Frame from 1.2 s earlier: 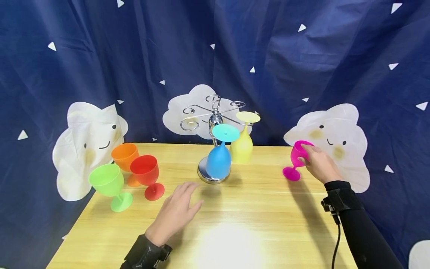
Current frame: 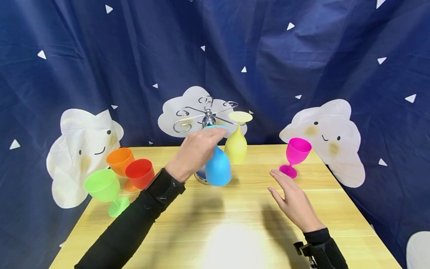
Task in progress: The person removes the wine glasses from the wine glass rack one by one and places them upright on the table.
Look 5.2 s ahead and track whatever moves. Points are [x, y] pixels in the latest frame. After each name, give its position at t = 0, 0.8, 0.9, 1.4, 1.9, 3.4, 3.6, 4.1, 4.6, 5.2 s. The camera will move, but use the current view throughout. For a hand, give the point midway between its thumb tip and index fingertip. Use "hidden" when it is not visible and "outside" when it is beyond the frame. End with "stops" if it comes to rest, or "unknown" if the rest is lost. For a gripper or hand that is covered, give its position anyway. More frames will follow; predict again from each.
blue plastic wine glass: [218, 163] [210, 158] [211, 157] [222, 147] [241, 160] [235, 183] [242, 181] [277, 170] [315, 165] [314, 168]
left hand: [220, 136] [210, 133] [212, 130] [227, 121] [239, 127] [214, 188] [217, 187] [217, 191] [213, 196] [214, 189]
right hand: [271, 182] [274, 182] [275, 182] [274, 182] [278, 182] [240, 201] [248, 199] [285, 182] [322, 172] [320, 174]

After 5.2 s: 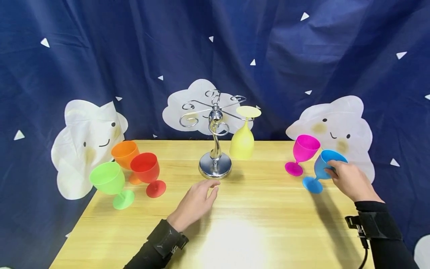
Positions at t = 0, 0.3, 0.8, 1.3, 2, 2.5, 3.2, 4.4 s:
yellow plastic wine glass: [243, 138] [243, 138] [243, 138] [261, 149] [256, 152] [238, 141] [255, 134] [281, 173]
left hand: [220, 186] [241, 167] [267, 109] [260, 118] [256, 122] [240, 109] [257, 106] [242, 157]
right hand: [329, 173] [331, 162] [307, 175] [301, 181] [299, 180] [299, 179] [300, 184] [321, 174]

